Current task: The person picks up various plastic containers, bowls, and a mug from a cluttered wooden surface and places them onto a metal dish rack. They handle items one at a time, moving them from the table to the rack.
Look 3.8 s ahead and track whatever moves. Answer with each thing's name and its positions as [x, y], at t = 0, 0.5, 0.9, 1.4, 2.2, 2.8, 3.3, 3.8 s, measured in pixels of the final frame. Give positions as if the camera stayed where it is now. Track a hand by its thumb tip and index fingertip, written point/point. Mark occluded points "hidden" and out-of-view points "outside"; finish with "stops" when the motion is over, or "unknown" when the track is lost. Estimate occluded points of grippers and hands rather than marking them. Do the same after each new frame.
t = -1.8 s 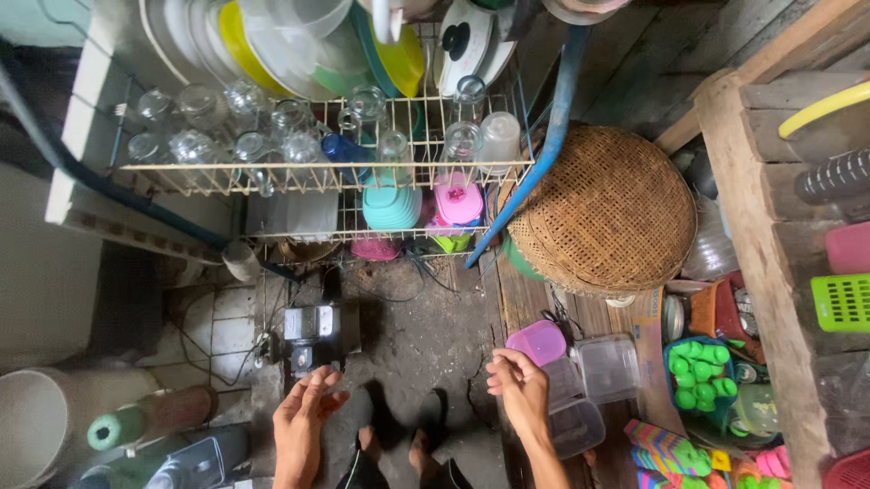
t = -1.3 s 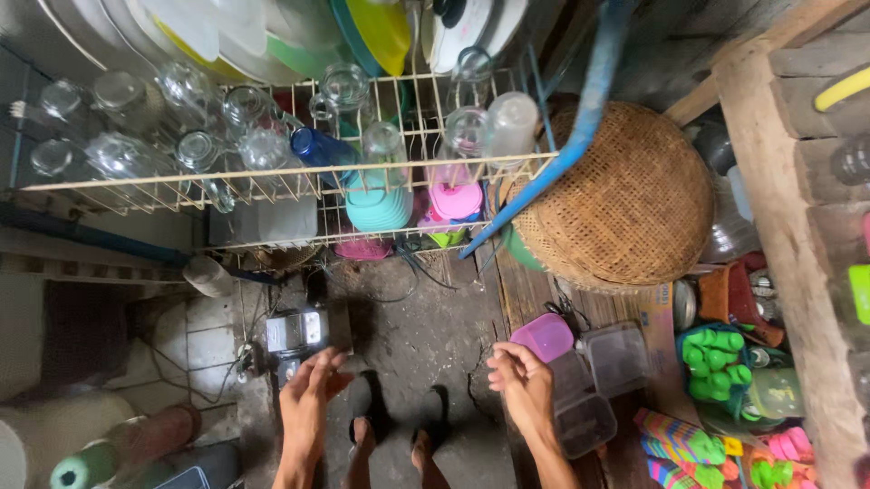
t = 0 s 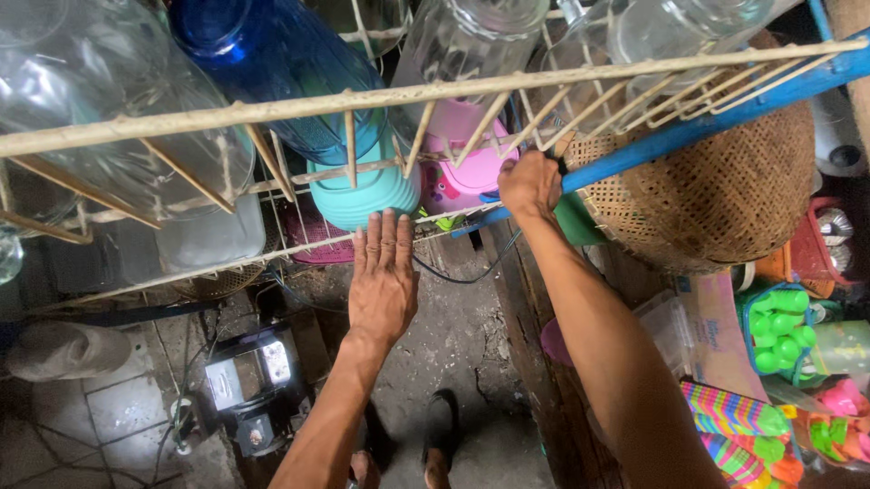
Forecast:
pink oval lid with cartoon sticker: [474, 153] [470, 141] [495, 167] [525, 340] [606, 421] [614, 411] [624, 424] [613, 426]
translucent pink-purple oval container: [555, 341] [555, 341] [555, 341] [555, 341] [555, 341] [575, 327] [604, 390] [601, 411]
left hand: [411, 266]/[400, 217] [409, 265]/[403, 215] [424, 264]/[412, 211] [462, 354]/[453, 334] [564, 393]/[553, 363] [578, 357]/[573, 321] [609, 396]/[609, 389] [596, 413]/[610, 416]
right hand: [507, 163]/[518, 168] [514, 142]/[514, 143] [534, 212]/[534, 205] [551, 395]/[538, 386] [614, 461]/[598, 455] [625, 449]/[610, 441] [628, 466]/[621, 461] [621, 471]/[613, 462]

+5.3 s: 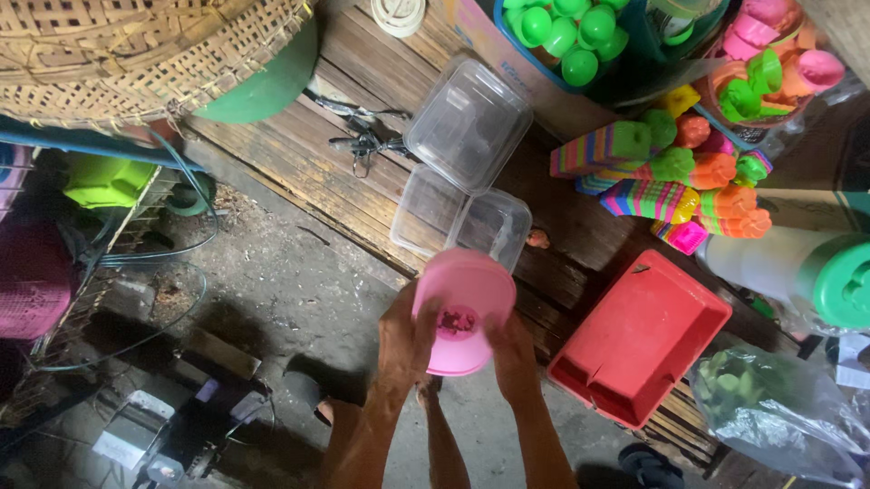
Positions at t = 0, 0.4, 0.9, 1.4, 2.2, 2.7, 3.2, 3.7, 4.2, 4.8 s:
pink oval lid with cartoon sticker: [459, 321] [462, 347] [445, 348] [408, 313] [428, 295] [484, 280] [514, 285] [574, 277] [562, 271] [562, 279]
translucent pink-purple oval container: [462, 302] [462, 320] [444, 328] [406, 313] [427, 295] [468, 281] [491, 284] [568, 284] [557, 277] [555, 284]
left hand: [434, 299]/[431, 282] [448, 338]/[429, 306] [428, 312]/[410, 296] [349, 270]/[366, 275] [396, 287]/[400, 300] [478, 339]/[450, 304] [511, 347]/[468, 303] [464, 337]/[431, 308] [446, 340]/[439, 321] [419, 374]/[414, 370]
right hand: [493, 320]/[481, 299] [532, 290]/[492, 291] [505, 289]/[466, 287] [472, 300]/[451, 322] [472, 314]/[462, 323] [500, 318]/[487, 325] [519, 327]/[491, 311] [570, 312]/[563, 302] [559, 300]/[551, 297] [543, 352]/[544, 346]

